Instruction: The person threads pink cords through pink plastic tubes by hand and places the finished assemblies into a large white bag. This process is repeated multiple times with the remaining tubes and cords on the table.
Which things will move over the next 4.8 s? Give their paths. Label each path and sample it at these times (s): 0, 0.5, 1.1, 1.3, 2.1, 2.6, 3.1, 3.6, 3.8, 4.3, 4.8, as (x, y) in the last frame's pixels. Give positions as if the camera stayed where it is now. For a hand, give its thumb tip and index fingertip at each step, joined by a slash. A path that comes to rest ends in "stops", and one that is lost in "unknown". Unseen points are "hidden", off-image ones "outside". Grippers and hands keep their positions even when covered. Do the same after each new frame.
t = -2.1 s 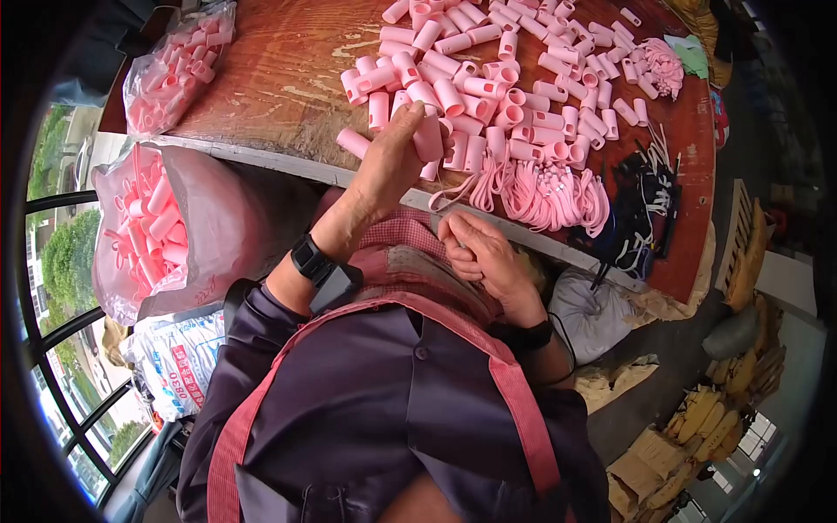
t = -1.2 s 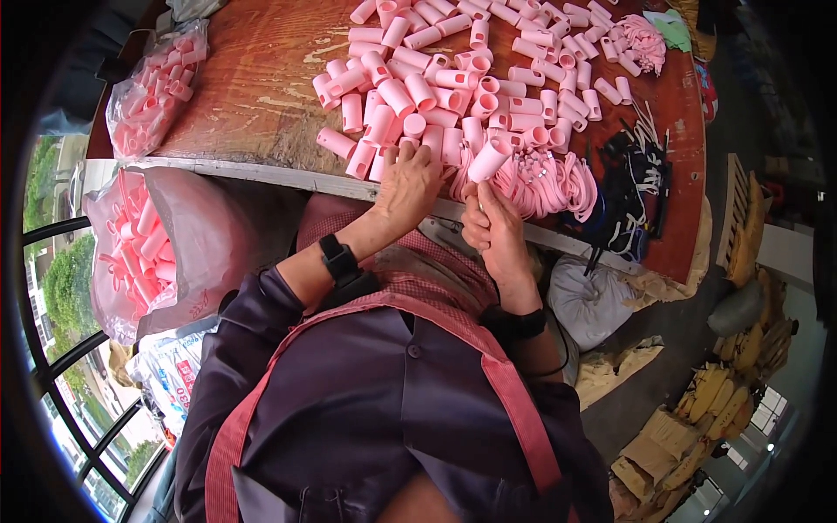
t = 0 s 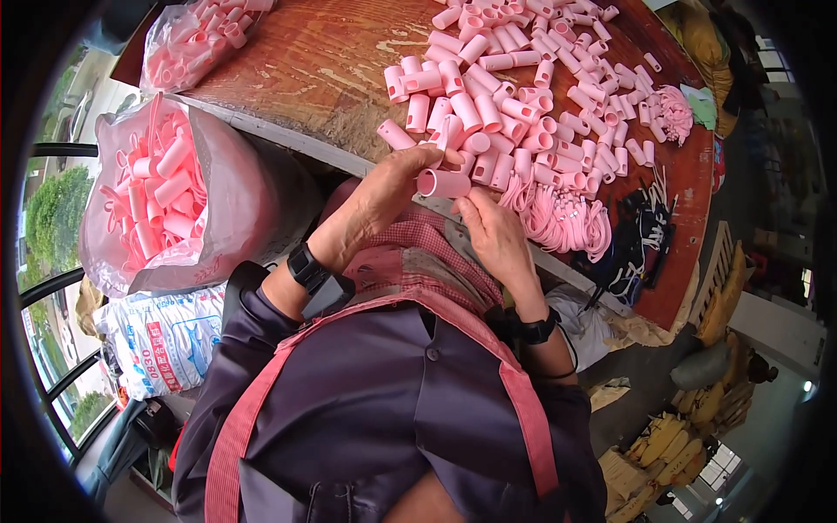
pink plastic tube: hidden hidden (454, 132) (454, 132) (433, 142) (471, 155) (568, 194) (563, 188) (561, 165) (476, 161) (431, 185)
pink cord loop: (442, 139) (436, 101) hidden hidden hidden hidden hidden hidden hidden hidden hidden
pink cord loop: hidden hidden hidden hidden hidden hidden (516, 199) (529, 203) (507, 200) (426, 128) (415, 102)
thin metal hook tool: (459, 199) (440, 212) (497, 189) (486, 192) (453, 209) (471, 205) (551, 214) (547, 206) (546, 190) (486, 186) (432, 219)
left hand: (437, 150)/(458, 161) (434, 109)/(455, 122) (183, 72)/(165, 73) (299, 73)/(252, 46) (435, 108)/(442, 114) (489, 157)/(476, 140) (528, 197)/(503, 186) (506, 213)/(504, 206) (489, 212)/(487, 205) (421, 134)/(442, 148) (413, 120)/(433, 134)
right hand: (463, 200)/(466, 208) (451, 208)/(451, 238) (503, 192)/(493, 219) (493, 198)/(480, 218) (464, 218)/(448, 239) (477, 215)/(461, 232) (562, 214)/(542, 218) (551, 206)/(531, 206) (541, 182)/(520, 184) (488, 189)/(477, 190) (434, 219)/(433, 239)

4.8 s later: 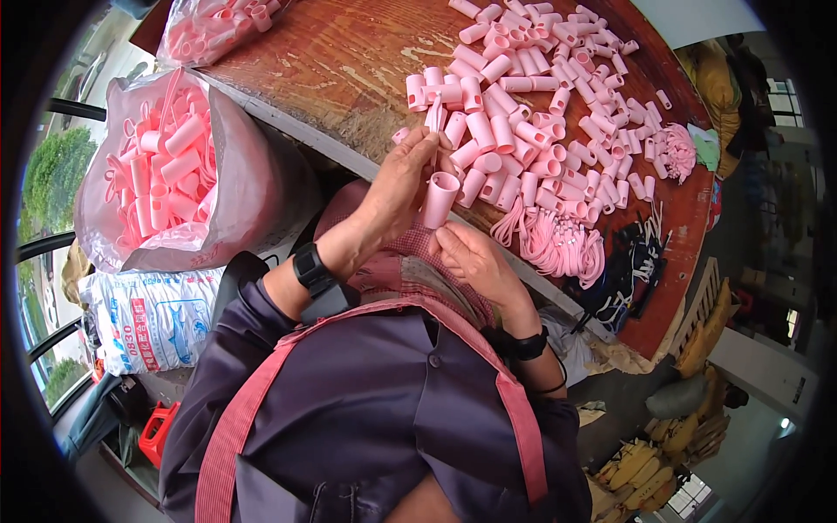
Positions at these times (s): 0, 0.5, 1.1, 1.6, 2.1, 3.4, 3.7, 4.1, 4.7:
pink plastic tube: (441, 199) (358, 95) hidden hidden hidden hidden hidden hidden hidden
pink plastic tube: (402, 136) (402, 136) (402, 136) (423, 143) (451, 159) (562, 171) (580, 167) (466, 195) (446, 176)
pink cord loop: (435, 115) (398, 151) hidden hidden hidden hidden hidden hidden hidden
pink cord loop: hidden hidden hidden hidden hidden (513, 216) (509, 177) (461, 147) (451, 126)
thin metal hook tool: (437, 231) (464, 251) (470, 214) (455, 226) (457, 226) (547, 197) (561, 193) (480, 212) (457, 230)
left hand: (431, 133)/(449, 149) (362, 35)/(388, 44) (371, 120)/(384, 103) (435, 132)/(438, 131) (449, 124)/(467, 133) (518, 199)/(516, 197) (487, 190)/(492, 203) (455, 154)/(471, 169) (437, 92)/(459, 105)
right hand: (440, 232)/(435, 252) (470, 250)/(472, 277) (481, 217)/(467, 239) (465, 238)/(452, 256) (467, 240)/(453, 260) (530, 188)/(524, 190) (546, 187)/(535, 190) (482, 213)/(484, 216) (472, 238)/(470, 269)

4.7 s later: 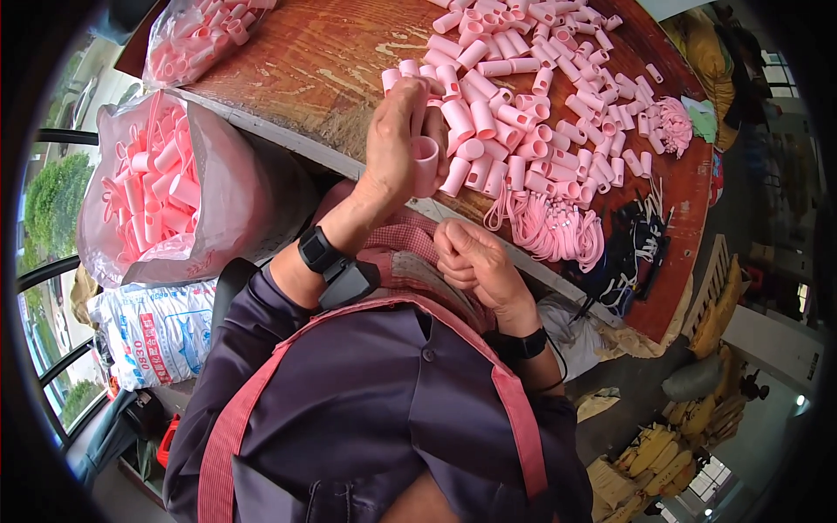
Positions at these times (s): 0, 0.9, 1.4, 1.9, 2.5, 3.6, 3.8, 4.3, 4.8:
pink plastic tube: (410, 167) (410, 167) (421, 151) (422, 150) (465, 171) (546, 169) (556, 157) (458, 190) (436, 189)
pink cord loop: hidden hidden hidden hidden hidden (503, 204) (500, 198) (465, 139) (441, 102)
thin metal hook tool: (438, 220) (474, 203) (469, 204) (444, 219) (464, 215) (533, 198) (539, 187) (472, 207) (436, 224)
left hand: (402, 83)/(427, 93) (387, 147)/(370, 134) (414, 148)/(410, 146) (409, 114)/(442, 127) (466, 153)/(486, 156) (513, 190)/(504, 185) (502, 196)/(494, 206) (454, 147)/(467, 164) (435, 108)/(451, 123)
right hand: (454, 227)/(455, 258) (482, 208)/(471, 230) (477, 216)/(461, 235) (457, 229)/(443, 252) (473, 221)/(457, 237) (522, 188)/(516, 190) (525, 177)/(519, 180) (474, 209)/(471, 220) (446, 220)/(443, 248)

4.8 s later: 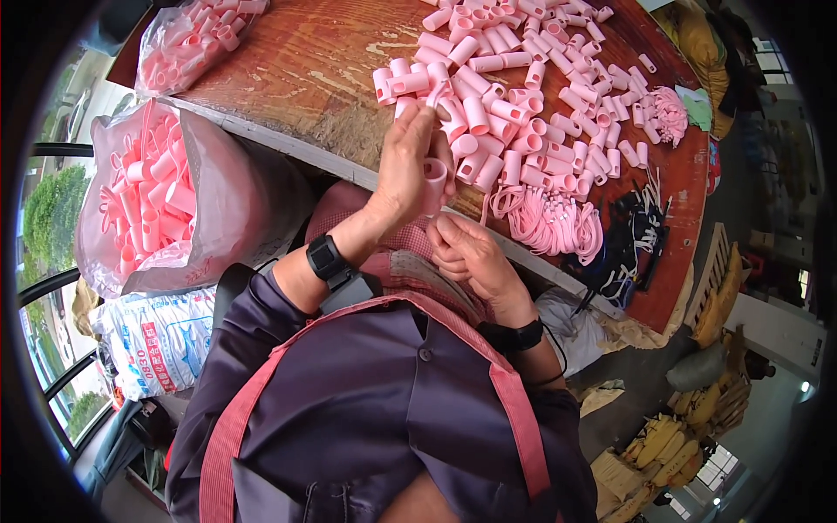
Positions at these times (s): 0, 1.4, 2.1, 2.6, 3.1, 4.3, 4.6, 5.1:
pink plastic tube: (409, 84) (403, 112) (425, 130) (477, 177) (552, 188) (567, 158) (580, 148) (545, 136)
thin metal hook tool: (433, 222) (449, 202) (440, 207) (460, 216) (536, 207) (553, 184) (563, 172) (535, 171)
left hand: (426, 105)/(444, 120) (415, 100)/(403, 89) (437, 122)/(431, 118) (497, 185)/(488, 154) (515, 179)/(506, 177) (517, 162)/(519, 164) (506, 164)/(509, 166) (497, 170)/(500, 191)
right hand: (443, 218)/(441, 246) (460, 208)/(445, 230) (450, 216)/(433, 237) (472, 218)/(457, 232) (537, 210)/(517, 224) (547, 177)/(530, 171) (557, 163)/(539, 156) (516, 155)/(515, 154)

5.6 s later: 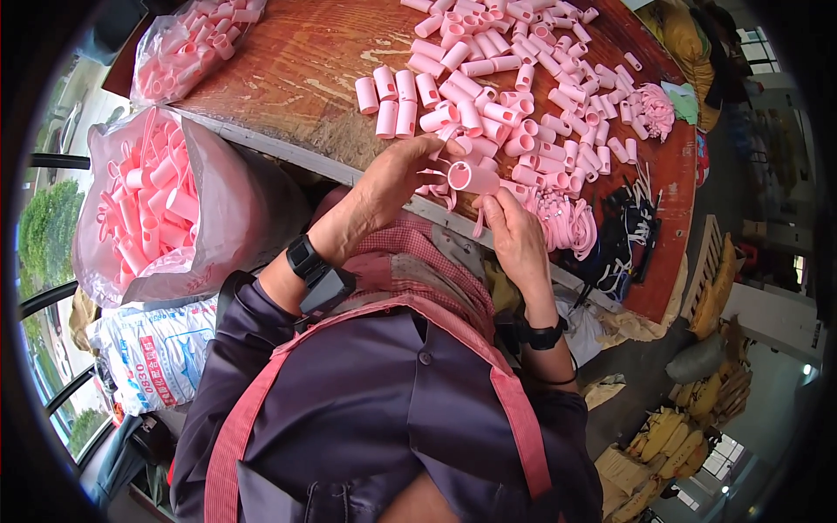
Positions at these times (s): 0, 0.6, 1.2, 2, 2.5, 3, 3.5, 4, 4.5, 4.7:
pink plastic tube: (473, 178) (435, 190) (333, 113) hidden hidden hidden hidden hidden hidden hidden
pink plastic tube: (386, 119) (386, 119) (386, 119) (384, 119) (374, 131) (408, 145) (493, 179) (525, 178) (474, 170) (428, 186)
pink cord loop: (445, 139) (436, 116) (390, 171) hidden hidden hidden hidden hidden hidden hidden
pink cord loop: hidden hidden hidden hidden hidden hidden hidden (485, 213) (422, 143) (431, 119)
thin metal hook tool: (484, 199) (434, 225) (462, 248) (465, 199) (423, 218) (425, 215) (481, 205) (513, 214) (484, 196) (446, 206)
left hand: (437, 141)/(458, 156) (425, 124)/(446, 138) (318, 38)/(360, 50) (378, 129)/(367, 108) (350, 102)/(387, 111) (399, 117)/(425, 117) (463, 192)/(470, 187) (478, 198)/(475, 201) (425, 144)/(443, 156) (423, 136)/(443, 149)
right hand: (490, 197)/(484, 199) (444, 220)/(442, 250) (469, 243)/(474, 271) (471, 208)/(460, 228) (437, 221)/(423, 244) (436, 221)/(423, 243) (487, 212)/(471, 229) (500, 205)/(494, 207) (486, 201)/(479, 208) (452, 209)/(455, 215)

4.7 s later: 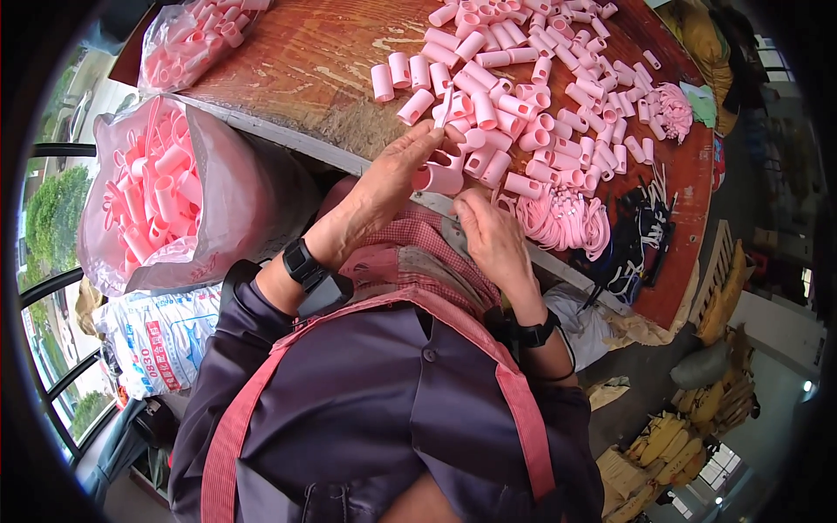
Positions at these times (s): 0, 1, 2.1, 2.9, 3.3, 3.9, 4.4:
pink plastic tube: (438, 178) (428, 148) (195, 172) hidden hidden hidden hidden
pink plastic tube: (382, 82) (382, 82) (382, 82) (382, 82) (382, 82) (382, 88) (434, 138)
pink cord loop: (443, 109) (420, 211) hidden hidden hidden hidden hidden
thin metal hook tool: (456, 199) (469, 202) (442, 188) (459, 197) (490, 204) (468, 208) (460, 216)
left hand: (435, 126)/(455, 140) (383, 65)/(423, 79) (207, 189)/(188, 147) (144, 167)/(127, 150) (368, 87)/(345, 59) (381, 99)/(369, 69) (421, 98)/(444, 109)
right hand: (462, 203)/(466, 208) (488, 204)/(482, 234) (456, 187)/(448, 211) (469, 200)/(458, 221) (493, 211)/(478, 230) (481, 217)/(462, 231) (470, 221)/(451, 239)

